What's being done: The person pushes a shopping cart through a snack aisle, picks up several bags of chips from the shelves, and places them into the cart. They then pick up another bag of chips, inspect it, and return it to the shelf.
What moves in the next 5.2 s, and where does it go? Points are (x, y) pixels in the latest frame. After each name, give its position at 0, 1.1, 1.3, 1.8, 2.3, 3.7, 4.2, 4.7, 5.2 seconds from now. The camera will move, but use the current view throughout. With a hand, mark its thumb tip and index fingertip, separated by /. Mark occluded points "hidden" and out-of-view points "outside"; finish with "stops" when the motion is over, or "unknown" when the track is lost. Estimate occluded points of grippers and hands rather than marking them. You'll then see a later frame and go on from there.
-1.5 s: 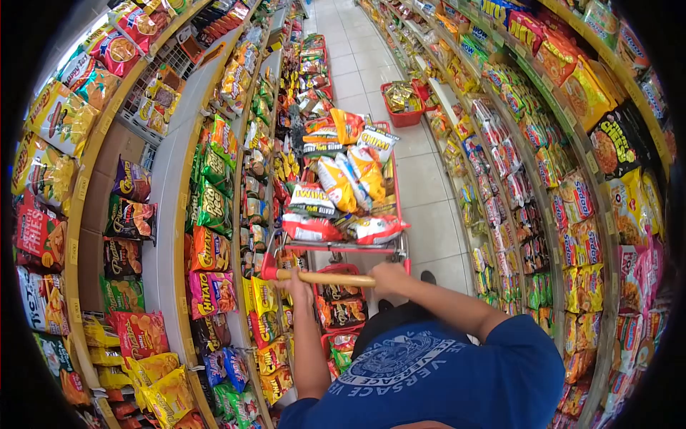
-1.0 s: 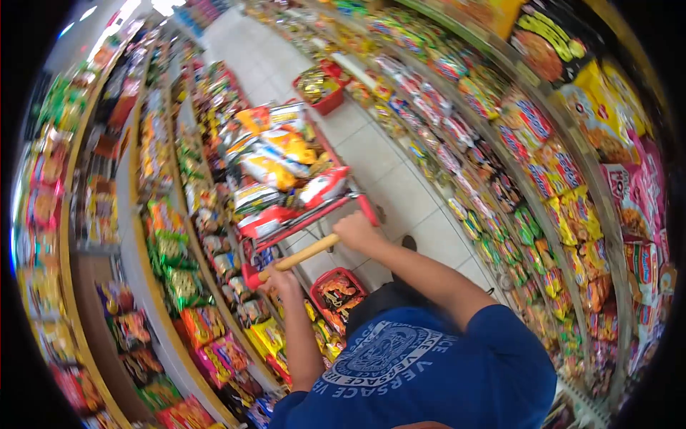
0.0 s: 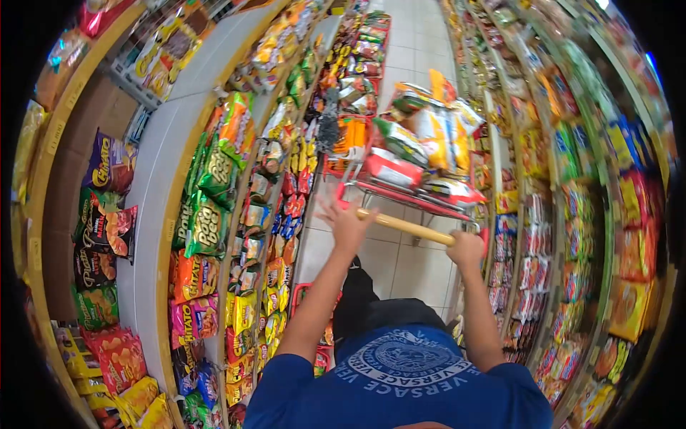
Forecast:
red shopping cart with wooden-colored handle: (420, 161) (438, 96) (441, 89) (431, 80) (430, 86) (427, 56) (425, 50) (427, 31) (426, 19)
left hand: (377, 210)/(359, 200) (385, 152)/(372, 137) (382, 139)/(372, 126) (400, 135)/(384, 122) (411, 135)/(393, 124) (403, 87)/(389, 79) (396, 72)/(388, 65) (398, 57)/(390, 51) (398, 40)/(392, 35)
right hand: (452, 244)/(452, 239) (454, 171)/(456, 167) (456, 154)/(455, 152) (465, 151)/(465, 147) (472, 157)/(472, 154) (461, 104)/(458, 101) (458, 88)/(456, 86) (456, 69)/(453, 68) (452, 52)/(450, 51)

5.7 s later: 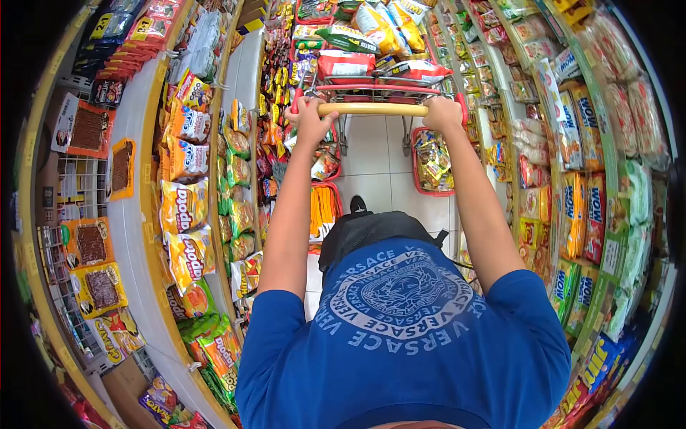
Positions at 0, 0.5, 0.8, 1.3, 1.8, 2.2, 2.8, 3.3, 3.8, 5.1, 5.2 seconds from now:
red shopping cart with wooden-colored handle: (375, 51) (374, 22) (377, 3) outside outside outside outside outside outside outside outside
left hand: (337, 114)/(324, 103) (336, 73)/(325, 64) (337, 49)/(328, 40) (351, 7)/outside outside outside outside outside outside outside outside
right hand: (427, 117)/(425, 110) (421, 80)/(421, 76) (419, 55)/(419, 53) (423, 18)/(422, 16) outside outside outside outside outside outside outside

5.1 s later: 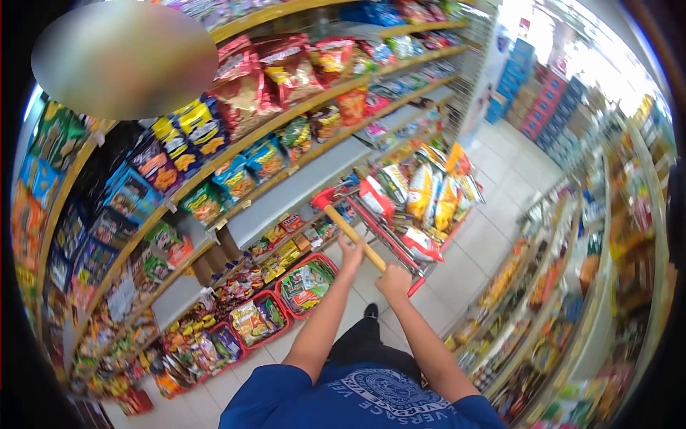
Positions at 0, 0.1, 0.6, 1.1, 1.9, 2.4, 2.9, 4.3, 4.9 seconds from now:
red shopping cart with wooden-colored handle: (413, 209) (413, 199) (416, 185) (420, 186) (424, 202) (424, 198) (432, 183) (436, 186) (428, 200)
left hand: (363, 239)/(343, 232) (374, 236)/(357, 234) (373, 224)/(364, 224) (369, 228)/(364, 232) (379, 240)/(373, 261) (378, 235)/(374, 256) (378, 237)/(364, 252) (398, 251)/(388, 257) (406, 275)/(398, 280)
right hand: (380, 278)/(388, 270) (376, 270)/(385, 256) (403, 256)/(393, 245) (494, 204)/(488, 213) (493, 186)/(484, 182) (480, 161)/(475, 152) (475, 167)/(469, 153) (464, 166)/(456, 155) (459, 167)/(451, 158)

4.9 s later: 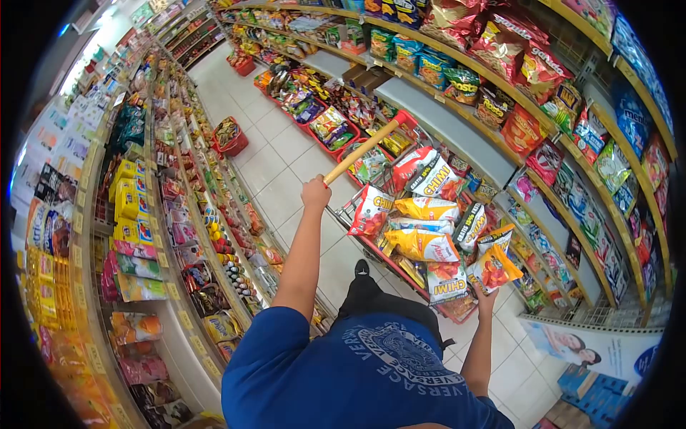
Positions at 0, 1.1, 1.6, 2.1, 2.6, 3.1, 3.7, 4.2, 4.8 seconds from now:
red shopping cart with wooden-colored handle: (418, 223) (376, 227) (356, 218) (332, 203) (309, 188) (280, 172) (253, 155) (243, 143) (237, 138)
left hand: (326, 188)/(322, 181) (275, 204)/(263, 193) (322, 258)/(323, 266) (317, 242)/(323, 245) (285, 222)/(289, 224) (255, 202)/(258, 203) (237, 205)/(241, 209) (247, 188)/(243, 188) (230, 181)/(227, 180)
right hand: (476, 284)/(493, 278) (439, 272)/(458, 261) (416, 260)/(445, 249) (388, 250)/(415, 234) unknown

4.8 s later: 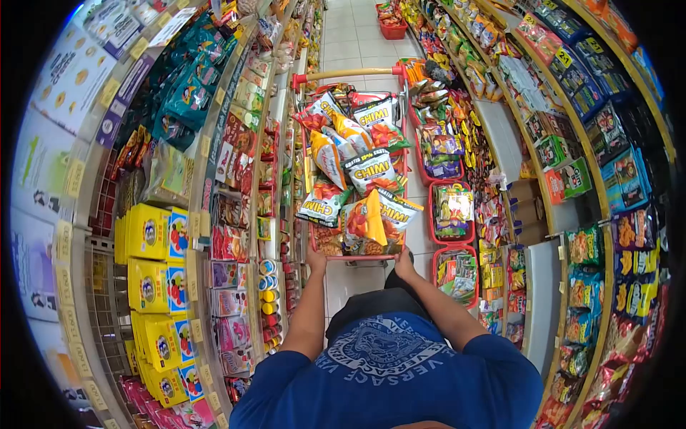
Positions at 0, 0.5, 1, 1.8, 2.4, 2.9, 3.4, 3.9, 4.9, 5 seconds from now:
red shopping cart with wooden-colored handle: (354, 169) (341, 148) (334, 132) (338, 132) (331, 117) stops
white and orange Chimi chip bag: (366, 219) (366, 219) (366, 219) (339, 145) (349, 133) (359, 139) (397, 148) (442, 128) (475, 140) (479, 132)
left hand: (319, 251)/(314, 242) (312, 225)/(304, 219) (318, 205)/(302, 198) (315, 197)/(295, 194) (325, 140)/(318, 139) (341, 122)/(338, 116) (384, 143)/(386, 140) (401, 125)/(400, 124) (362, 169)/(355, 165) (363, 167)/(356, 163)
right hand: (396, 254)/(402, 244) (385, 224)/(393, 216) (377, 197)/(387, 196) (334, 150)/(348, 143) (358, 148)/(365, 146) (390, 142)/(399, 126) (404, 147)/(405, 144) (444, 122)/(446, 122) (468, 136)/(476, 139) (475, 128)/(480, 131)

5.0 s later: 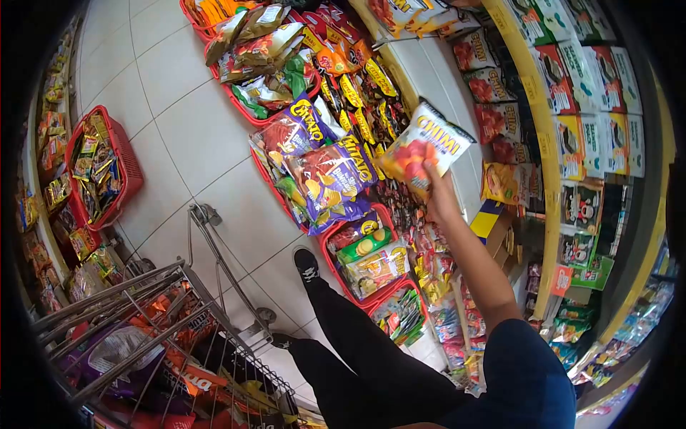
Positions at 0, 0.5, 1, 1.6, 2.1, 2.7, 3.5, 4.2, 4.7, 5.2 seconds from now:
red shopping cart with wooden-colored handle: (161, 359) (161, 359) (161, 359) outside outside (140, 410) (146, 402) (151, 420) (148, 415) (145, 412)
white and orange Chimi chip bag: (426, 150) (428, 122) (429, 137) (428, 185) (403, 423) outside outside outside stops
left hand: (256, 426)/outside (253, 427)/outside (252, 428)/outside outside outside outside outside outside outside outside
right hand: (428, 162)/(430, 153) (431, 137)/(425, 133) (437, 152)/(430, 146) (443, 206)/(427, 191) outside/(416, 404) outside outside outside outside outside

